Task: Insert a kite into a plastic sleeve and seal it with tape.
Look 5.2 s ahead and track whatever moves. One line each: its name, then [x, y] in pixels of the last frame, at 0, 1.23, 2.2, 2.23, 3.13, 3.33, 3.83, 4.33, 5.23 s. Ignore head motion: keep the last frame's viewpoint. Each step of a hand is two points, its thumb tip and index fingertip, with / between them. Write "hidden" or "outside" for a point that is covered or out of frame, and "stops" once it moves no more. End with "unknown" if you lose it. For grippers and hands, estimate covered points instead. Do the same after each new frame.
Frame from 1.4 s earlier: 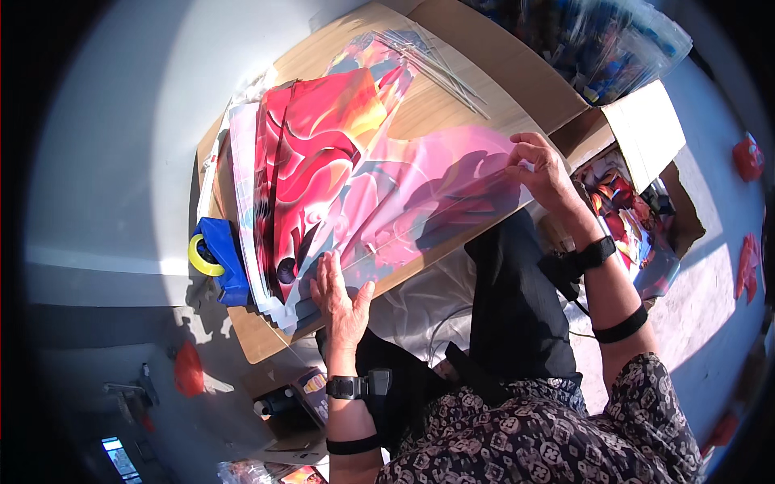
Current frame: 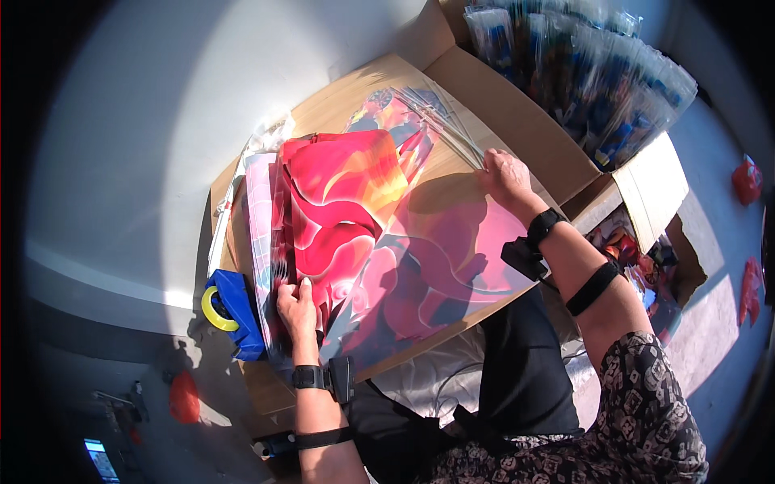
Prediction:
red and pink printed kite sheet: [339, 212] [331, 231] stops
thin white kite stick: [458, 139] [415, 305] [438, 302] [438, 300] [423, 317] [420, 319] [414, 320] [416, 321] [431, 315]
left hand: [306, 279]/[300, 287] [337, 348]/[326, 337] [403, 338]/[379, 316] [404, 338]/[380, 316] [416, 347]/[384, 325] [412, 347]/[378, 327] [411, 347]/[376, 327] [411, 346]/[376, 328] [398, 345]/[373, 332]
right hand: [487, 168]/[490, 167] [516, 298]/[516, 294] [428, 303]/[430, 291] [428, 302]/[429, 290] [418, 316]/[421, 309] [413, 319]/[416, 312] [411, 319]/[413, 312] [413, 319]/[415, 314] [431, 312]/[432, 305]

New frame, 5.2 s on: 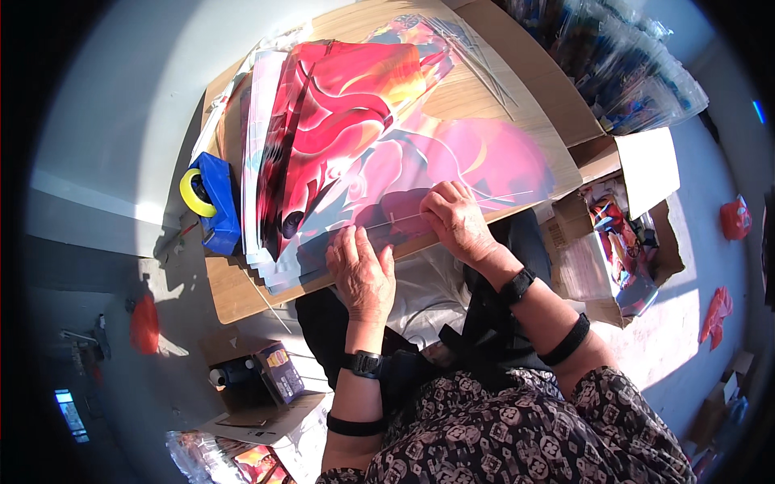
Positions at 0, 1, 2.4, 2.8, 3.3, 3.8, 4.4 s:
thin white kite stick: [430, 214] [428, 214] [406, 216] stops
long strip of clear tape: hidden hidden hidden hidden [233, 214] [243, 297] [289, 337]
left hand: [385, 250]/[361, 230] [386, 249]/[358, 227] [315, 331]/[320, 337] [245, 315]/[249, 316] [224, 207]/[225, 215] [282, 349]/[283, 357] [329, 414]/[324, 416]
right hand: [427, 217]/[429, 209] [426, 217]/[430, 213] [300, 320]/[309, 317] [308, 340]/[313, 345] [305, 341]/[310, 345] [297, 336]/[303, 340] [276, 301]/[279, 299]

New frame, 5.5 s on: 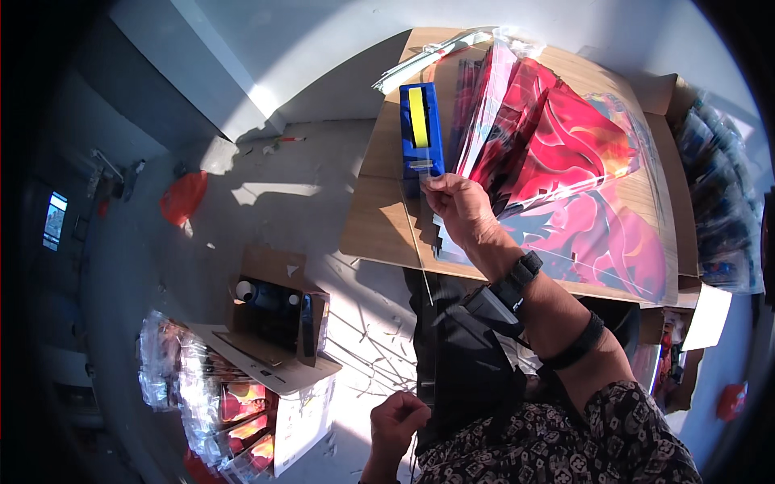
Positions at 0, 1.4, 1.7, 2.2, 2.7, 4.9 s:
long strip of clear tape: [426, 296] [560, 294] [589, 301] [590, 292] [582, 285] [585, 268]
left hand: [427, 412]/[423, 409] [437, 351]/[438, 349] [486, 294]/[489, 293] [506, 267]/[503, 265] [499, 270]/[498, 270] [490, 235]/[492, 236]
right hand: [429, 179]/[433, 179] [639, 240]/[648, 248] [651, 310]/[654, 315] [654, 308]/[655, 314] [647, 307]/[649, 314] [646, 292]/[647, 299]

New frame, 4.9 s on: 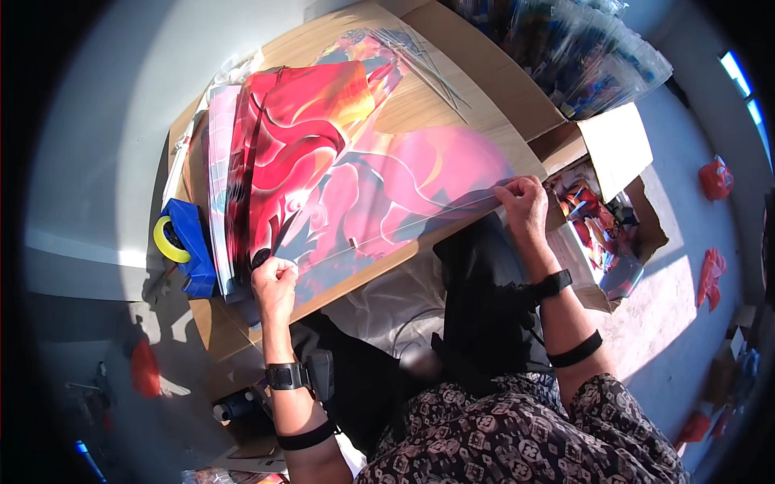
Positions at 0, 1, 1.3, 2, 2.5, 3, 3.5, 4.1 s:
left hand: [292, 269]/[294, 269] [302, 264]/[298, 266] [301, 265]/[297, 266] [305, 264]/[300, 266] [307, 265]/[299, 267] [290, 273]/[282, 271] [353, 278]/[321, 247] [189, 293]/[188, 287]

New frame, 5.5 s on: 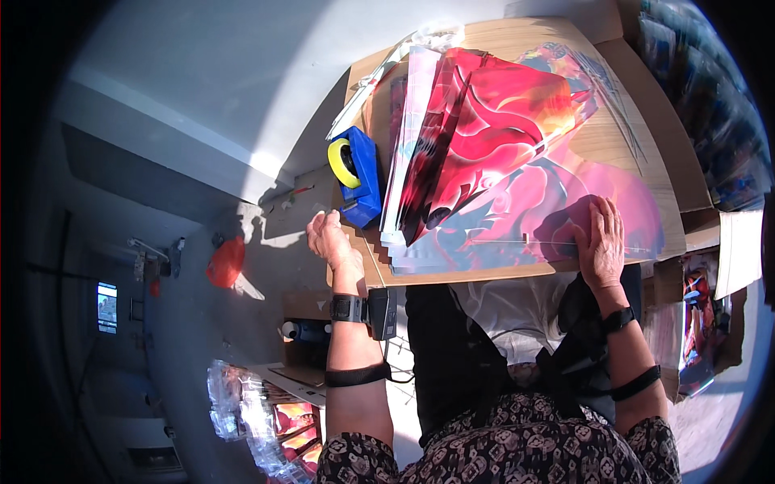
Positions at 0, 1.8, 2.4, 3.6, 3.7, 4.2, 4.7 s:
red and pink printed kite sheet: [539, 218] [539, 218] [552, 209] stops
short piece of clear tape: [338, 218] [392, 227] [513, 234] [513, 233] [504, 235] [504, 241] [508, 240]
left hand: [338, 212]/[330, 212] [397, 223]/[377, 223] [517, 236]/[505, 224] [520, 238]/[507, 218] [512, 237]/[501, 216] [497, 233]/[502, 240] [506, 233]/[505, 242]
right hand: [580, 228]/[596, 203] [574, 231]/[591, 204] [541, 279]/[554, 239] [536, 286]/[542, 246] [536, 287]/[542, 245] [530, 292]/[539, 240] [534, 290]/[538, 239]

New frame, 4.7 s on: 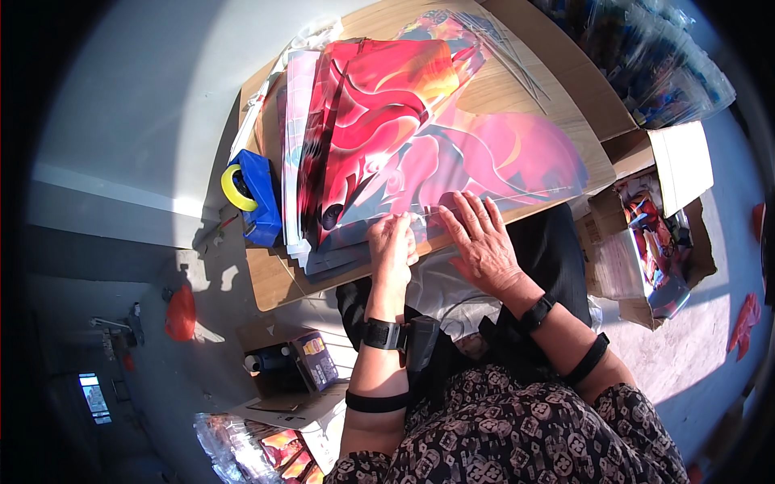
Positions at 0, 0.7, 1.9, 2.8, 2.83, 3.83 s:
red and pink printed kite sheet: [455, 175] [453, 175] [455, 178] [466, 173] [467, 170] [414, 92]
left hand: [408, 211]/[411, 220] [408, 214]/[408, 216] [419, 245]/[386, 214] [394, 246]/[364, 221] [398, 243]/[370, 217] [372, 166]/[361, 172]
right hand: [457, 260]/[443, 208] [452, 260]/[424, 225] [467, 261]/[473, 197] [551, 175]/[558, 156] [552, 173]/[560, 154] [548, 122]/[552, 127]

